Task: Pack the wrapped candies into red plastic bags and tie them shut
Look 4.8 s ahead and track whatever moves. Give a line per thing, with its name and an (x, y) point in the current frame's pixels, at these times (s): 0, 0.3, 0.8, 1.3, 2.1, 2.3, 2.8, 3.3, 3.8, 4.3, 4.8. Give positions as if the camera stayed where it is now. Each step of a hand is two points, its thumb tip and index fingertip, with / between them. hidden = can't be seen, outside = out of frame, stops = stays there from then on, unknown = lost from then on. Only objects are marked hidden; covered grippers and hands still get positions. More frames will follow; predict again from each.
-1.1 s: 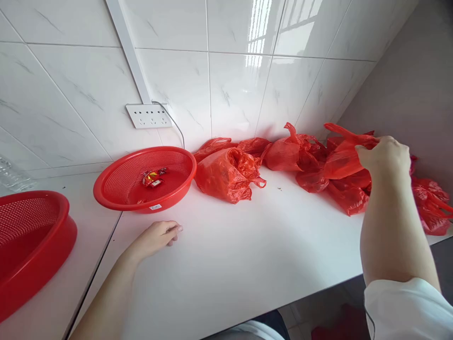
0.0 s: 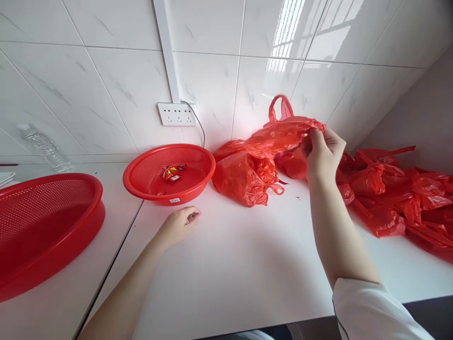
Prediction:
red plastic colander basket: (170, 174) (170, 174) (170, 174) (170, 174) (170, 174) (170, 174) (170, 174) (170, 176) (172, 166) (205, 149) (189, 154)
red plastic bag: (282, 135) (219, 175) (207, 205) (203, 265) (209, 232) (212, 232) (214, 229) (204, 236) (203, 234) (199, 226) (198, 224)
bunch of wrapped candies: (172, 173) (172, 173) (172, 173) (172, 173) (172, 173) (172, 173) (172, 173) (172, 173) (169, 159) (210, 185) (200, 217)
left hand: (200, 216)/(199, 221) (214, 228)/(210, 219) (198, 205)/(208, 202) (225, 245)/(224, 233) (201, 251)/(200, 242) (199, 243)/(199, 232) (190, 236)/(199, 222) (182, 223)/(170, 230) (175, 215)/(170, 224) (166, 209)/(164, 215) (159, 204)/(163, 208)
right hand: (313, 130)/(310, 145) (261, 171)/(272, 203) (231, 206)/(230, 198) (223, 243)/(224, 250) (243, 233)/(225, 209) unknown

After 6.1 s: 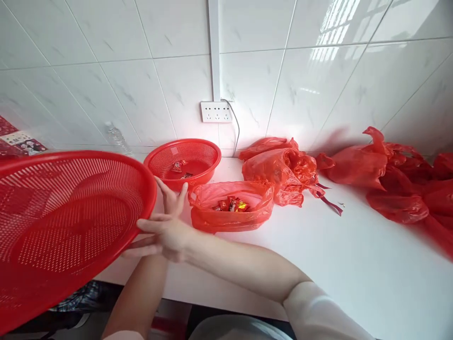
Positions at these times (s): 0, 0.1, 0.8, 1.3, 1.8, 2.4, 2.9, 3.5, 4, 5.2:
red plastic colander basket: (67, 231) (62, 238) (99, 203) stops
red plastic bag: (231, 206) (231, 206) (231, 206) (233, 203) (259, 183) (260, 201) (258, 204) (266, 202) (259, 196) outside
right hand: (130, 216)/(131, 224) (117, 227)/(118, 232) (143, 263)/(132, 255) (267, 182)/(272, 185) (284, 156)/(278, 152) (261, 173)/(256, 162) (274, 158)/(261, 163) (263, 173)/(260, 172) (302, 182)/(296, 185) unknown

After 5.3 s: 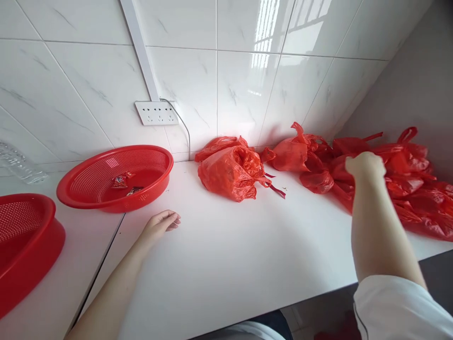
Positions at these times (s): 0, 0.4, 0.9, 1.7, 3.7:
red plastic bag: (268, 155) (267, 155) (266, 130) (174, 213) (191, 240)
left hand: (179, 213)/(179, 220) (181, 217)/(180, 223) (186, 216)/(185, 222) (157, 211)/(158, 216) (182, 254)/(195, 243)
right hand: (336, 157)/(336, 156) (267, 160)/(264, 156) (275, 128)/(269, 109) (207, 214)/(192, 205) (198, 235)/(190, 236)

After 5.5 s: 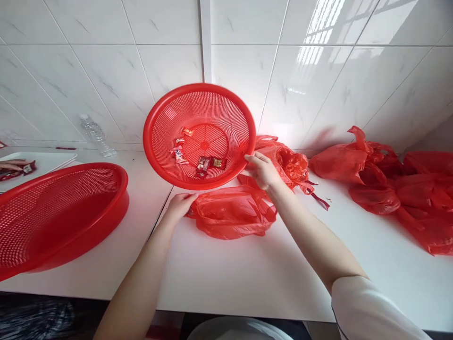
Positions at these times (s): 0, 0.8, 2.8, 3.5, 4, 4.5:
red plastic colander basket: (60, 215) (60, 215) (174, 164) (177, 158) stops
red plastic colander basket: (200, 137) (221, 148) outside (70, 209) stops
red plastic bag: (232, 212) (226, 205) (227, 203) (227, 203) (236, 191) (244, 190)
bunch of wrapped candies: (195, 156) (231, 194) (226, 201) (226, 201) hidden hidden
left hand: (201, 194)/(198, 202) (193, 189)/(194, 195) (179, 188)/(181, 182) (180, 184)/(176, 183) (179, 173)/(180, 179) (255, 165)/(254, 148)
right hand: (244, 156)/(245, 157) (286, 171)/(283, 165) (80, 247)/(68, 250) unknown

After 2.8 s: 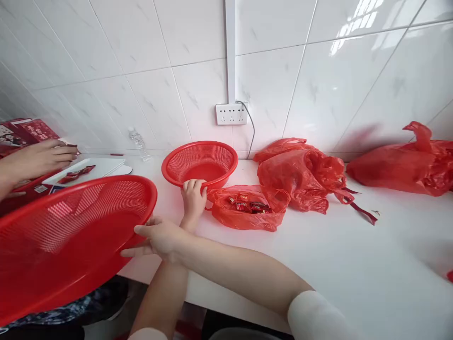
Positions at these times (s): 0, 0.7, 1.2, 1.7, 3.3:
red plastic colander basket: (71, 241) (125, 201) stops
red plastic bag: (248, 207) (248, 207) (260, 194) (269, 193) (263, 198)
left hand: (204, 188)/(206, 183) (206, 185)/(202, 183) (206, 174)/(206, 180) (281, 168)/(279, 151) (247, 163)/(246, 169)

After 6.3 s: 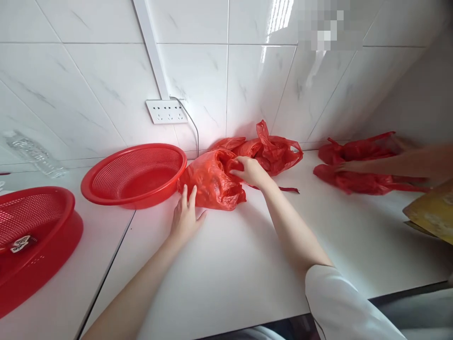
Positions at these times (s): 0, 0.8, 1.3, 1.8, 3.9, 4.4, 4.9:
red plastic colander basket: (134, 176) (134, 176) (134, 176) (134, 176) outside outside outside
red plastic colander basket: (34, 244) (34, 244) (34, 244) (34, 244) hidden (142, 180) (142, 180)
red plastic bag: (230, 168) (245, 164) (207, 194) (200, 192) (186, 222) (186, 222) (190, 216)
red bag stuffed with bags: (212, 180) (212, 162) (213, 166) stops
left hand: (209, 212)/(198, 188) (212, 166)/(216, 158) (190, 173)/(197, 172) unknown
right hand: (234, 169)/(234, 163) (285, 138)/(276, 143) (210, 186)/(217, 176) (214, 183)/(222, 191) (61, 280)/(47, 285) (46, 286)/(32, 289) (213, 224)/(216, 232)

